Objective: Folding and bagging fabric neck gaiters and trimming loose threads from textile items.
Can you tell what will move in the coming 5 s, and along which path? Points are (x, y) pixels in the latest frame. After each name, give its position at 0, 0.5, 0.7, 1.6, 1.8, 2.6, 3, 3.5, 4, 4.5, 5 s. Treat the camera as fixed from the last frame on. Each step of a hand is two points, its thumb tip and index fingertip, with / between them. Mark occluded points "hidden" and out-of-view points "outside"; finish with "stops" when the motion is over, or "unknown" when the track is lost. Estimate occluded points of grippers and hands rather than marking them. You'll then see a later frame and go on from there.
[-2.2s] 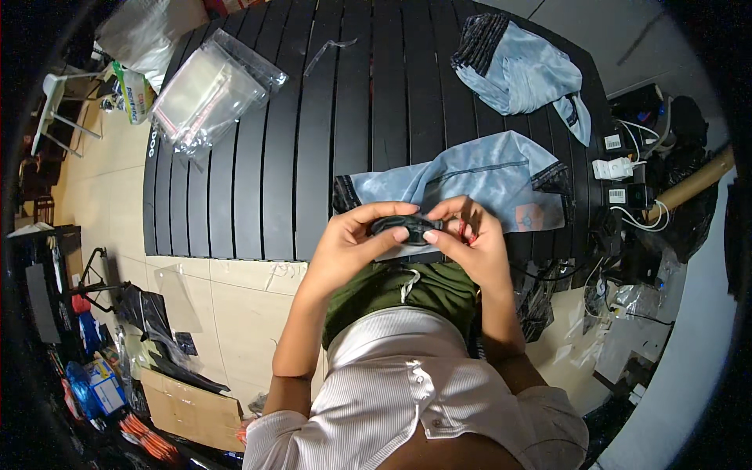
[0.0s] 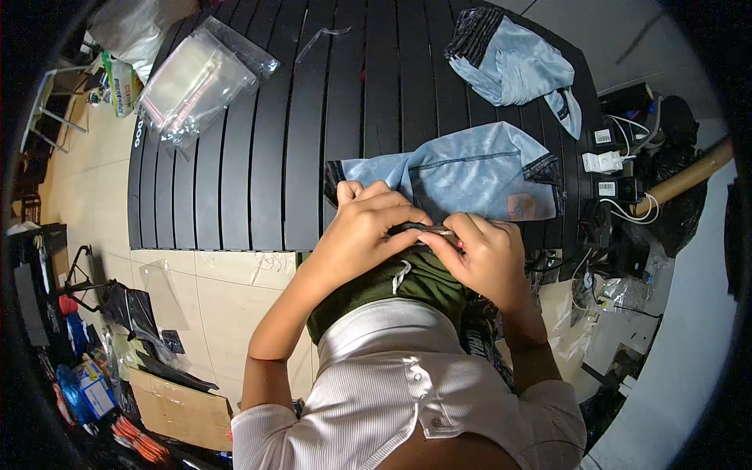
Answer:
red-handled thread snips: (444, 233) (485, 231) (470, 243) (451, 238) (451, 237) (454, 238) (453, 238) (453, 238) (460, 245) (454, 236) (462, 221)
right hand: (431, 238)/(454, 235) (462, 234)/(477, 226) (445, 244)/(460, 227) (435, 251)/(459, 244) (438, 250)/(463, 243) (435, 250)/(467, 247) (434, 248)/(468, 247) (434, 249)/(466, 248) (442, 258)/(468, 243) (437, 230)/(445, 217) (442, 220)/(447, 220)

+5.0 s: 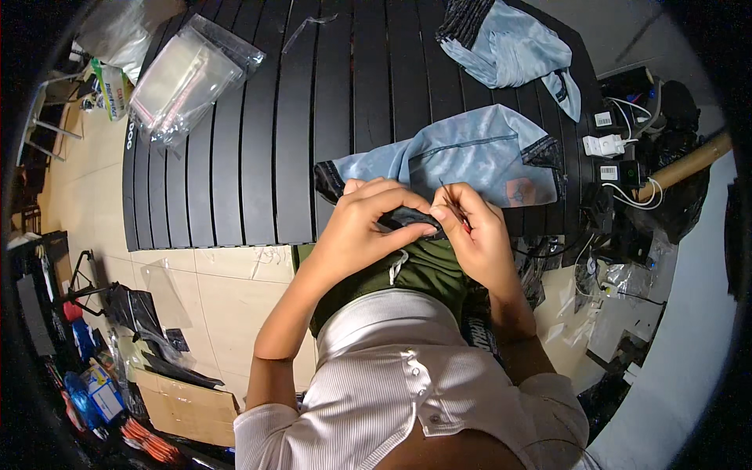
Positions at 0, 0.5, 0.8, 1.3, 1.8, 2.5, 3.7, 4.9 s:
red-handled thread snips: (456, 208) (459, 205) (478, 193) (484, 205) (469, 199) (458, 215) (449, 215) (448, 212)
left hand: (420, 231)/(416, 210) (422, 228)/(426, 220) (421, 230)/(433, 212) (406, 204)/(424, 187) (412, 201)/(421, 184) (405, 207)/(418, 186) (417, 219)/(430, 198) (240, 263)/(245, 267)
right hand: (435, 208)/(440, 208) (435, 203)/(438, 208) (462, 204)/(453, 196) (463, 206)/(461, 199) (449, 204)/(452, 194) (449, 222)/(470, 219) (439, 224)/(466, 218) (435, 219)/(446, 201)

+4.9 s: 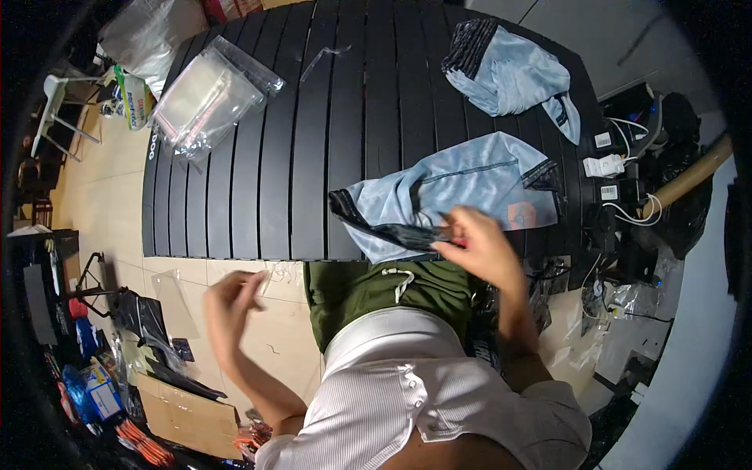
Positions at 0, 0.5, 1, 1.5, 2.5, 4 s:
light blue neck gaiter with dark trim: (449, 192) (447, 194) (390, 251) (372, 115) (402, 202) (419, 211)
red-handled thread snips: (452, 235) (539, 182) (608, 191) (633, 182) hidden (576, 169)
left hand: (255, 275)/(260, 279) (374, 243)/(372, 243) (188, 253)/(197, 227) (157, 194)/(144, 167) (272, 179)/(257, 146) (451, 166)/(458, 120)
right hand: (440, 242)/(451, 225) (517, 177)/(534, 188) (571, 185)/(589, 197) (608, 166)/(618, 162) (549, 158)/(551, 168) (544, 180)/(568, 182)

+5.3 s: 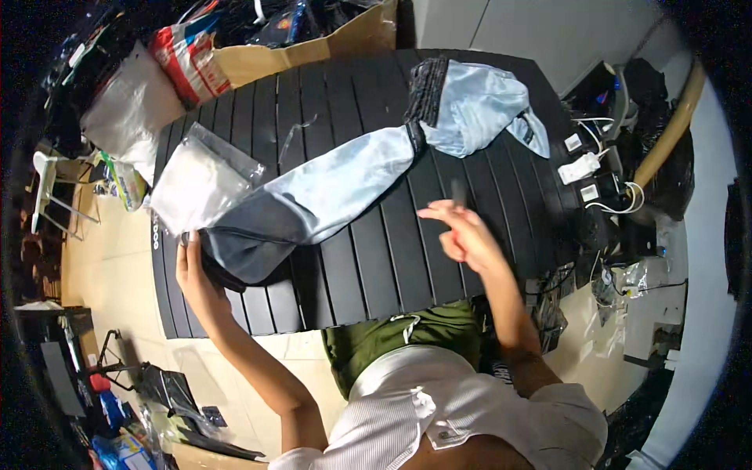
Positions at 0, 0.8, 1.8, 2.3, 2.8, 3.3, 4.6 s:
light blue neck gaiter with dark trim: (320, 196) (388, 227) (403, 229) (380, 236) (392, 235) (394, 239) (371, 242)
red-handled thread snips: (458, 206) (503, 170) (525, 144) (489, 245) (504, 255) (517, 249) (308, 385)
left hand: (190, 238)/(196, 230) (250, 254)/(258, 265) (233, 236)/(245, 238) (248, 234)/(253, 234) (251, 230)/(256, 229) (254, 229)/(257, 229) (266, 222)/(271, 223)
right hand: (446, 207)/(439, 207) (504, 155)/(506, 175) (523, 146)/(522, 145) (479, 256)/(485, 240) (491, 259)/(496, 252) (507, 250)/(513, 252) (312, 376)/(307, 373)

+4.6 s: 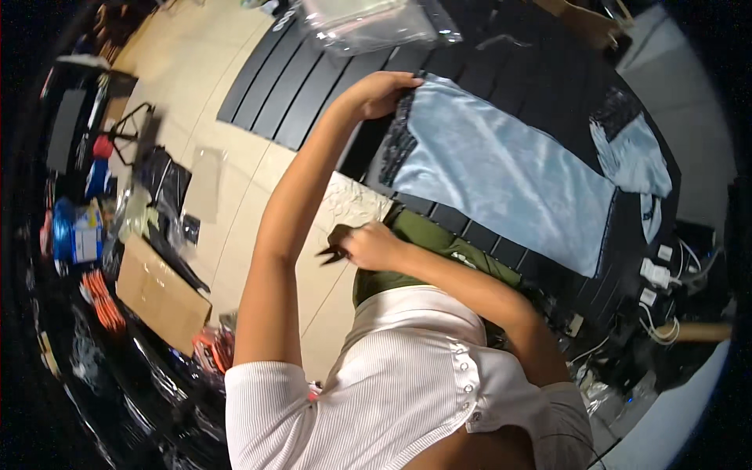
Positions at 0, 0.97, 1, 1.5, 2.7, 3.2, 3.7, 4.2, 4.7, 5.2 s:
light blue neck gaiter with dark trim: (505, 174) (511, 176) (503, 174) (508, 184) (549, 200) (543, 213) (530, 211) (525, 202) (531, 202) (532, 203)
red-handled thread snips: (336, 253) hidden hidden hidden (643, 294) (632, 278) (621, 264) (533, 224) (502, 245) (499, 238)
left hand: (429, 79)/(431, 84) (427, 80)/(432, 86) (419, 80)/(425, 86) (415, 89)/(423, 85) (395, 96)/(415, 104) (413, 130)/(414, 139) (421, 153)/(428, 153) (456, 191)/(465, 176) (468, 228)/(482, 192) (476, 237)/(488, 188)
right hand: (347, 246)/(345, 240) (629, 342)/(629, 307) (635, 347)/(637, 317) (629, 427)/(624, 424) (641, 274)/(634, 281) (616, 277)/(610, 292) (616, 262)/(620, 265) (520, 232)/(540, 213) (483, 244)/(507, 235) (484, 242)/(504, 240)

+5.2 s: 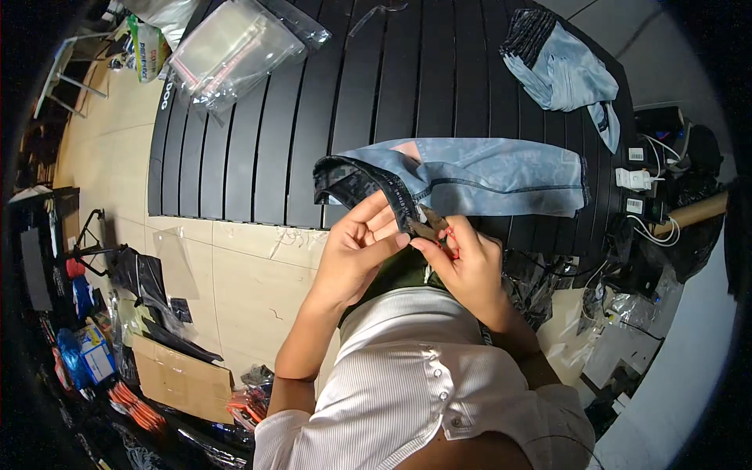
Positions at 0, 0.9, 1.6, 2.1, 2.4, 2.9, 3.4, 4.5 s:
red-handled thread snips: (434, 229) (456, 231) (454, 225) (451, 229) (449, 232) (469, 229) (448, 225) (460, 226)
left hand: (404, 243)/(399, 186) (381, 210)/(373, 178) (396, 250)/(405, 198) (398, 255)/(413, 209) (402, 250)/(421, 210) (399, 253)/(413, 201) (406, 251)/(414, 193) (404, 243)/(408, 194)
right hand: (420, 240)/(440, 229) (444, 250)/(461, 210) (448, 245)/(466, 211) (450, 249)/(474, 223) (450, 250)/(475, 227) (456, 249)/(475, 219) (438, 237)/(462, 218) (448, 240)/(465, 221)

